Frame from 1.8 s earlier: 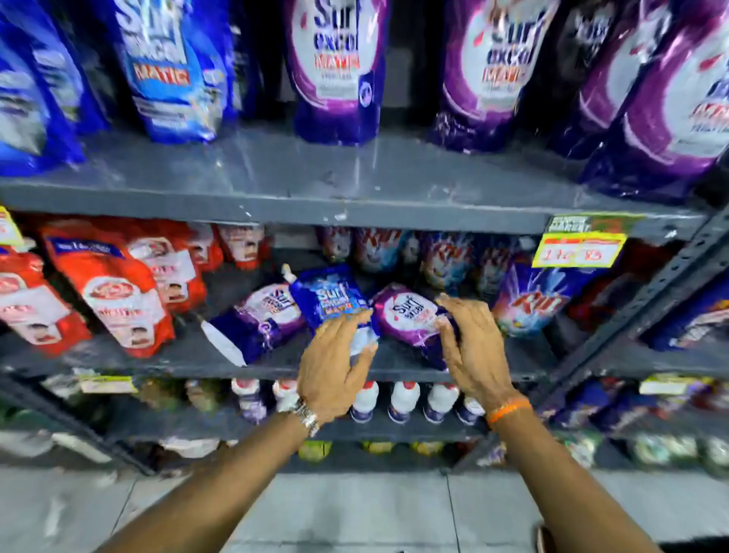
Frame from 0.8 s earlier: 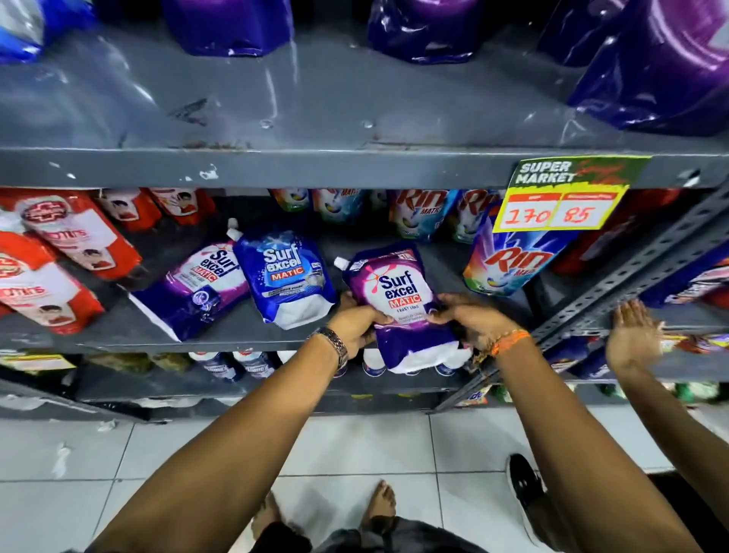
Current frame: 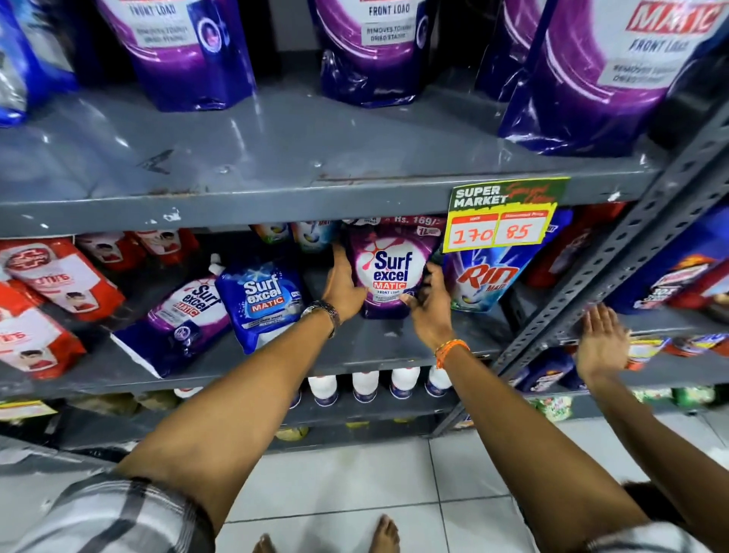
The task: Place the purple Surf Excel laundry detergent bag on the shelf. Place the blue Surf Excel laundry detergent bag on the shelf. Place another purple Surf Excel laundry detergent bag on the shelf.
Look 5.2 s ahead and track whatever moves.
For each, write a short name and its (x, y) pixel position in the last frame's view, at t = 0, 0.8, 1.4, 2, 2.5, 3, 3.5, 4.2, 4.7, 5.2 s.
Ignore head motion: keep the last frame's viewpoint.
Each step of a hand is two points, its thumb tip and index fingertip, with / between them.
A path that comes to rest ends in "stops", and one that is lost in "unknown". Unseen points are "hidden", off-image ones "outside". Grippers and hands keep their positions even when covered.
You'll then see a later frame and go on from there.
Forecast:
blue Surf Excel detergent pouch: (265, 303) (265, 304) (282, 329) (285, 273) stops
purple Surf Excel detergent pouch: (179, 322) (179, 322) (179, 322) (179, 322) (179, 322) (180, 329) (144, 293) (124, 283) (123, 262) (123, 262)
left hand: (368, 289)/(337, 240) (246, 328)/(242, 320) (274, 346)/(254, 315) (268, 287)/(233, 238) (205, 296)/(178, 259) (172, 329)/(167, 309) (147, 309)/(125, 272) (134, 309)/(96, 272) (217, 350)/(195, 321) (364, 292)/(343, 263)
right hand: (409, 303)/(422, 267) (285, 297)/(307, 296) (306, 368)/(312, 333) (304, 310)/(323, 265) (324, 305)/(319, 290) (219, 308)/(252, 311) (196, 282)/(216, 265) (177, 283)/(189, 260) (357, 348)/(359, 330) (397, 323)/(415, 272)

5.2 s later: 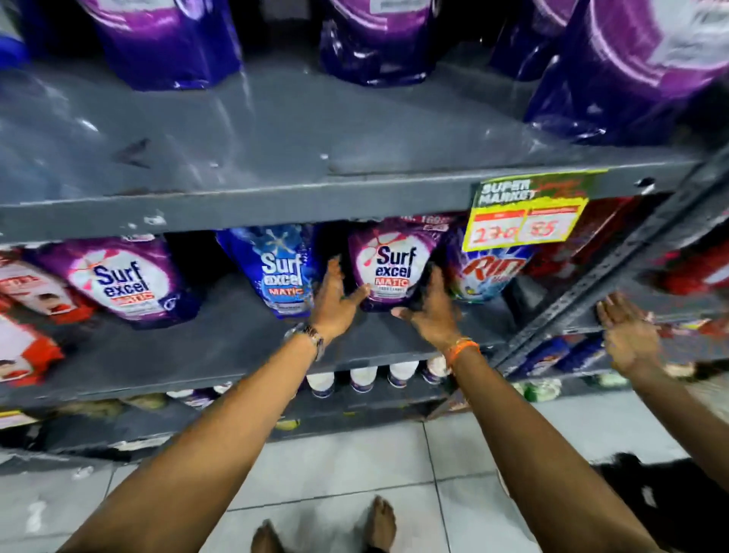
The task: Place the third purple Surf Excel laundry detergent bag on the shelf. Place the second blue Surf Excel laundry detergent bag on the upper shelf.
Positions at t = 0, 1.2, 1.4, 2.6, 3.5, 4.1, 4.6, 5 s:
purple Surf Excel detergent pouch: (393, 262) (120, 336) (100, 331) stops
blue Surf Excel detergent pouch: (280, 268) (280, 268) (280, 268) (286, 274) (154, 352) outside outside outside
left hand: (367, 292)/(343, 261) (105, 358)/(99, 329) (90, 350)/(87, 323) (288, 316)/(257, 271) (137, 455)/(106, 354) outside outside outside
right hand: (400, 323)/(419, 269) (166, 375)/(178, 329) (149, 371)/(168, 324) (309, 287)/(309, 255) (124, 393)/(183, 330) outside outside outside

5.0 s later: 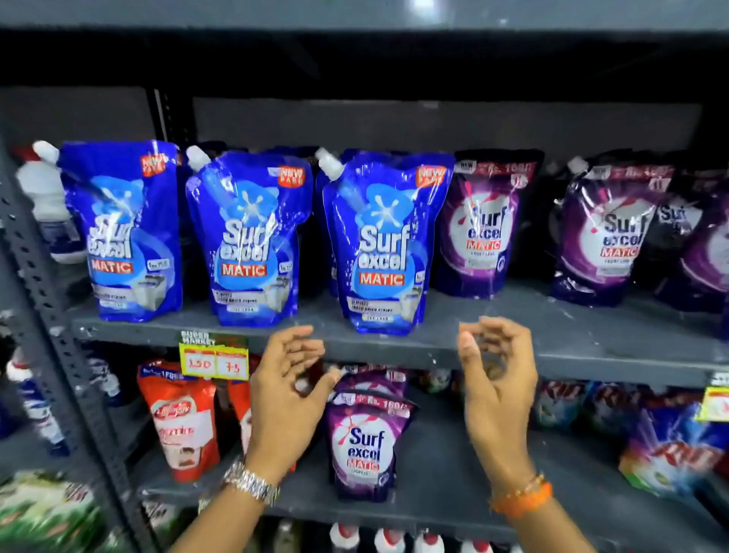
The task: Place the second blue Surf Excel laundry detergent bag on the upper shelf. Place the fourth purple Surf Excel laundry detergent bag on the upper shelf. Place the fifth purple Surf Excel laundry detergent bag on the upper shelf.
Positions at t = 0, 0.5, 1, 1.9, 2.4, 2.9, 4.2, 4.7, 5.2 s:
purple Surf Excel detergent pouch: (366, 445) (366, 447) (375, 467) (542, 270) (515, 254) stops
purple Surf Excel detergent pouch: (371, 381) (371, 381) (371, 381) (371, 381) (371, 381) (371, 381) (383, 444) (530, 493) (724, 264)
left hand: (337, 385)/(313, 341) (356, 510)/(329, 452) (371, 525)/(345, 483) (538, 355)/(487, 307) (503, 319)/(472, 284) (493, 372)/(471, 324) (373, 487)/(355, 448) (514, 552)/(481, 493) (723, 338)/(678, 291)
right hand: (472, 341)/(484, 332) (394, 448)/(399, 429) (404, 455)/(401, 451) (598, 243)/(594, 269) (556, 235)/(553, 238) (629, 277)/(625, 262) (410, 451)/(412, 450) (571, 496)/(571, 493) outside

